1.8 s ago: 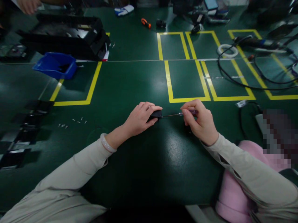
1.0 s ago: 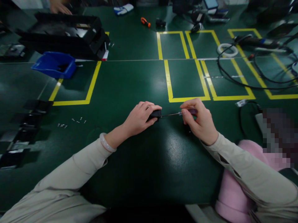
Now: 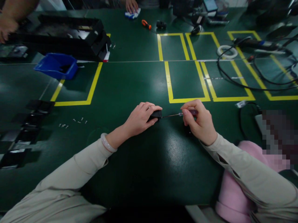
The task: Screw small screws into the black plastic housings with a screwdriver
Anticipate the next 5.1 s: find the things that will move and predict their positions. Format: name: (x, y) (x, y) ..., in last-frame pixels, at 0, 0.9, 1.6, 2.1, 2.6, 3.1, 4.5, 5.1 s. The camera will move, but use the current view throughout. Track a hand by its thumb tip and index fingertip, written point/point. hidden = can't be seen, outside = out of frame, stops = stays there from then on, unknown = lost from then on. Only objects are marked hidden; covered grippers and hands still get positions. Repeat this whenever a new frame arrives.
right hand: (182, 111)/(182, 110) (181, 111)/(182, 112) (178, 103)/(180, 107) (181, 103)/(182, 107) (181, 105)/(181, 107) (182, 105)/(182, 106) (180, 108)/(181, 111) (181, 107)/(180, 108)

